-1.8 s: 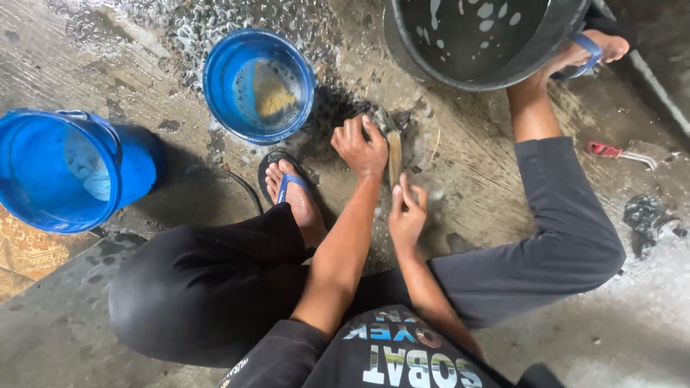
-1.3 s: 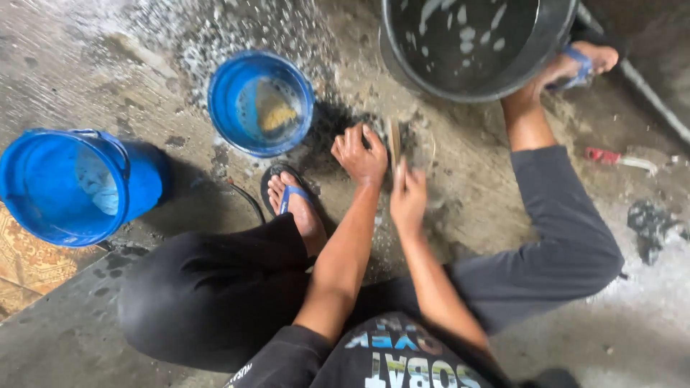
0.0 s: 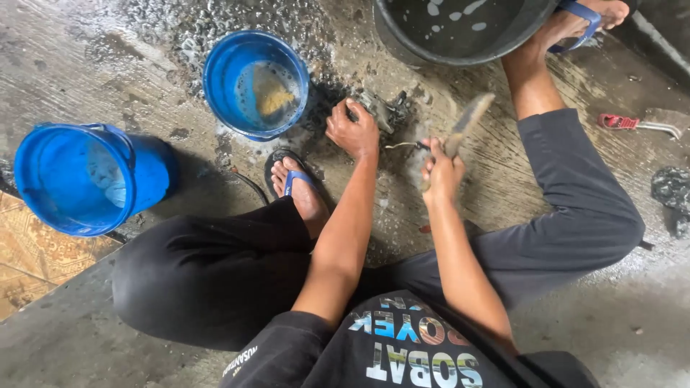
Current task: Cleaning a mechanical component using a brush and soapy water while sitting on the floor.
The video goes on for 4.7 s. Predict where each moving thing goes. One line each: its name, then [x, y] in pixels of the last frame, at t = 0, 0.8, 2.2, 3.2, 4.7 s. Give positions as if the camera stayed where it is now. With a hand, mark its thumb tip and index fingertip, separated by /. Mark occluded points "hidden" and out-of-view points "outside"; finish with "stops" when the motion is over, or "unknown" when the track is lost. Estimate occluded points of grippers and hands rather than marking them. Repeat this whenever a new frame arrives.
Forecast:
wooden-handled scrub brush: [459, 131] [380, 186] [512, 175] [392, 165] [393, 109]
right hand: [437, 137]/[427, 139] [376, 184]/[377, 195] [516, 185]/[491, 179] [380, 177]/[379, 177] [399, 126]/[401, 112]

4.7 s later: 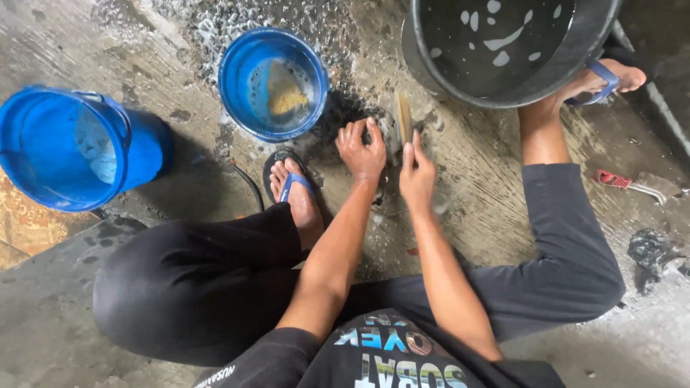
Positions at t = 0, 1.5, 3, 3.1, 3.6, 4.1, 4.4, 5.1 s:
wooden-handled scrub brush: [406, 129] [290, 69] [410, 161] [399, 127] [398, 137] [406, 170] [419, 144] [424, 135]
right hand: [409, 148]/[413, 134] [306, 90]/[294, 68] [415, 180]/[418, 163] [406, 144]/[408, 126] [400, 162]/[404, 144] [405, 191]/[411, 174] [415, 169]/[424, 154] [421, 155]/[426, 144]

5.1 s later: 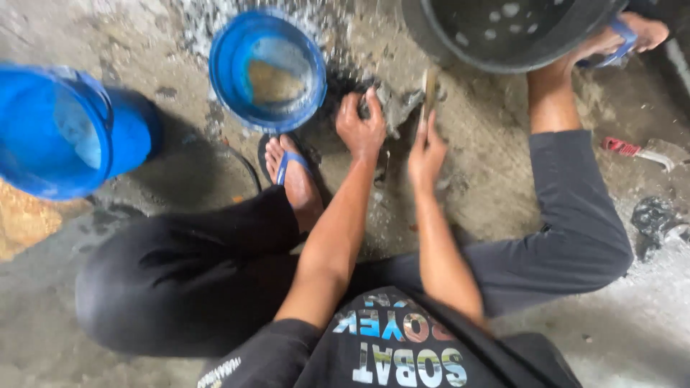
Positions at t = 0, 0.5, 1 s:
wooden-handled scrub brush: [428, 106] [412, 121] [414, 128]
right hand: [425, 127]/[430, 115] [407, 148]/[417, 131] [411, 149]/[423, 131]

